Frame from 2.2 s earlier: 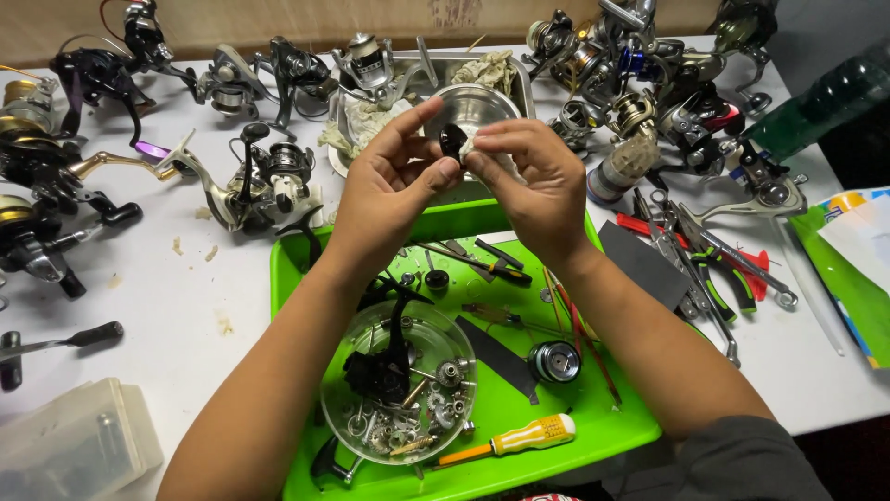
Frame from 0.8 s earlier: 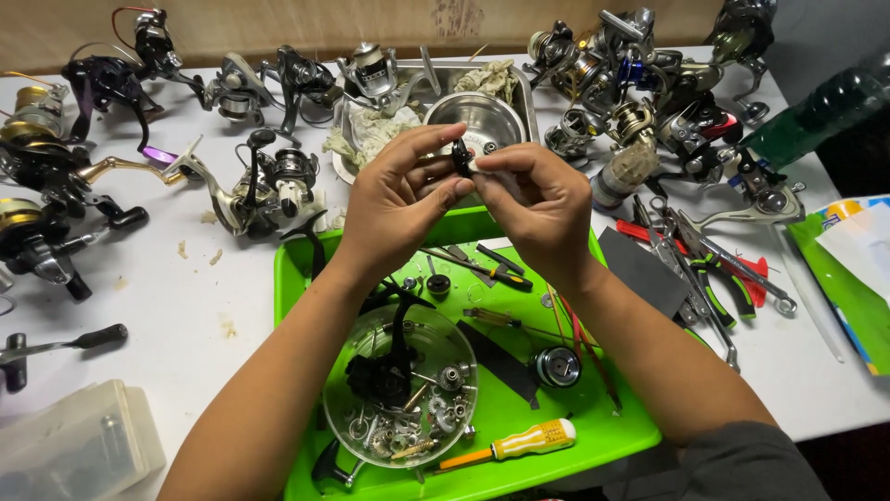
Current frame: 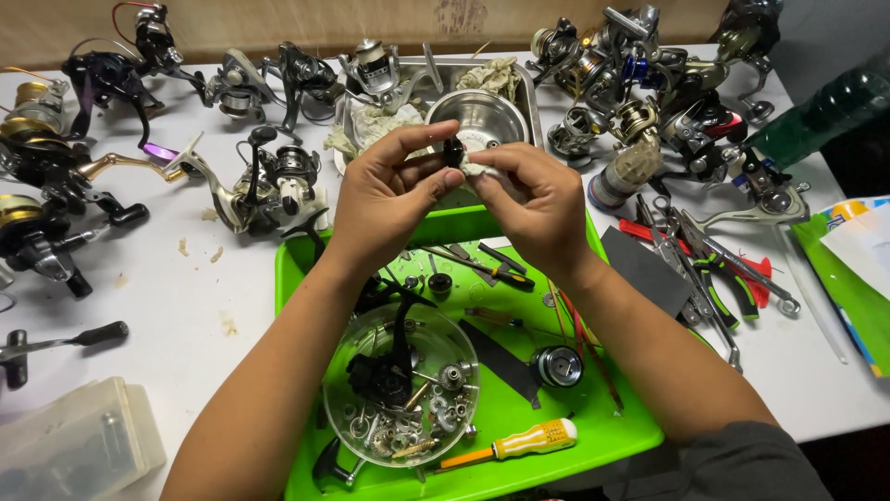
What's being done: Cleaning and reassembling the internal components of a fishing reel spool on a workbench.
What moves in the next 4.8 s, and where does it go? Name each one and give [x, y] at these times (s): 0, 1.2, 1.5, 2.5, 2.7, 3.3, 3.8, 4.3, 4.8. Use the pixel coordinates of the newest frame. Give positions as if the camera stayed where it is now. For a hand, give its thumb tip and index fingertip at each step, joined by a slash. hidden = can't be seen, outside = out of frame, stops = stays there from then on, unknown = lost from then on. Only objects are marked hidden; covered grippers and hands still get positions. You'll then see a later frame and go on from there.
small round black reel cap: [452, 152] [447, 154] [440, 152] [459, 160] [459, 165] [476, 152] [479, 154] stops
crumpled stained tissue: [476, 168] [470, 172] [496, 149] [479, 171] [483, 170] [487, 193] [469, 177] [448, 156] [460, 174]
left hand: [457, 177]/[447, 125] [441, 158]/[445, 124] [426, 146]/[441, 123] [469, 186]/[469, 140] [474, 193]/[469, 135] [483, 201]/[448, 108] [448, 169]/[453, 162] [440, 160]/[446, 152] [455, 175]/[463, 157]
right hand: [477, 173]/[470, 156] [474, 175]/[461, 175] [491, 155]/[487, 145] [471, 173]/[467, 155] [468, 174]/[467, 151] [489, 159]/[484, 130] [490, 147]/[486, 122] [481, 156]/[487, 132] [479, 164]/[478, 141]

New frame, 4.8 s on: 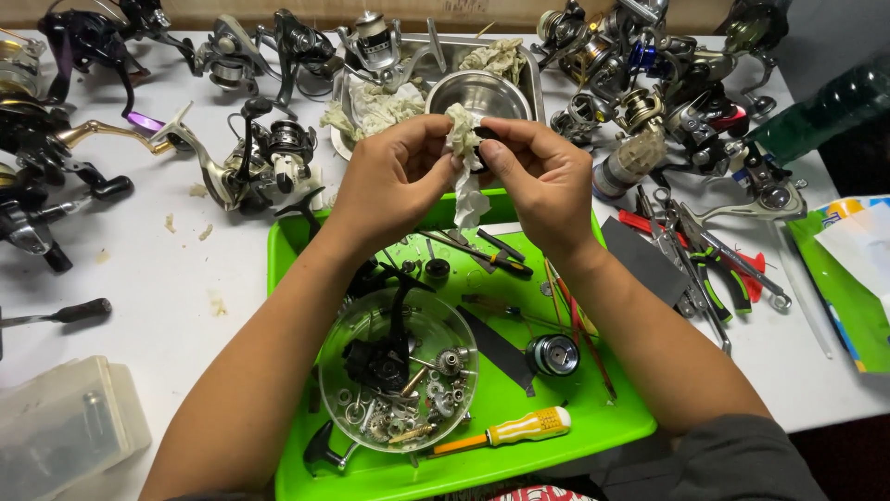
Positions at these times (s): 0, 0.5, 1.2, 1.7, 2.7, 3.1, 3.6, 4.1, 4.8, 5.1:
crumpled stained tissue: [464, 156] [461, 144] [449, 147] [432, 124] [426, 123] [427, 131] [447, 144] [434, 136] [428, 134] [443, 134]
left hand: [459, 157]/[468, 139] [463, 152]/[466, 131] [466, 165]/[464, 174] [444, 145]/[432, 155] [438, 138]/[437, 162] [440, 141]/[442, 160] [441, 145]/[443, 158] [448, 150]/[442, 164] [442, 136]/[447, 143] [454, 146]/[450, 164]
right hand: [485, 146]/[484, 123] [487, 144]/[486, 121] [491, 140]/[497, 115] [499, 132]/[500, 110] [475, 160]/[479, 165] [481, 153]/[476, 161] [473, 151]/[470, 137] [485, 149]/[484, 141] [473, 156]/[472, 147] [486, 136]/[482, 113]

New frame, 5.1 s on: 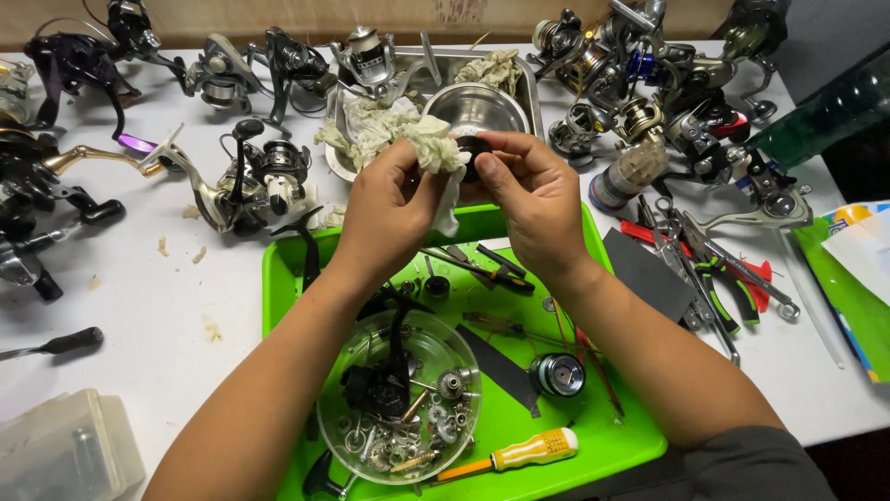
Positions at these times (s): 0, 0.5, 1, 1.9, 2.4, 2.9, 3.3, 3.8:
small round black reel cap: [471, 153] [473, 147] [469, 149] hidden hidden [449, 153] [424, 139] [449, 159]
crumpled stained tissue: [438, 154] [446, 154] [443, 159] [492, 170] [502, 178] [511, 159] [509, 169] [484, 169]
left hand: [450, 166]/[446, 184] [447, 162]/[458, 158] [437, 165]/[453, 135] [481, 177]/[485, 149] [478, 175]/[476, 156] [445, 161]/[433, 127] [420, 156]/[415, 106] [449, 187]/[456, 134]
right hand: [483, 154]/[478, 131] [480, 160]/[477, 127] [476, 163]/[477, 125] [497, 157]/[475, 136] [509, 156]/[465, 117] [523, 136]/[520, 106] [530, 133]/[492, 130] [475, 174]/[474, 151]

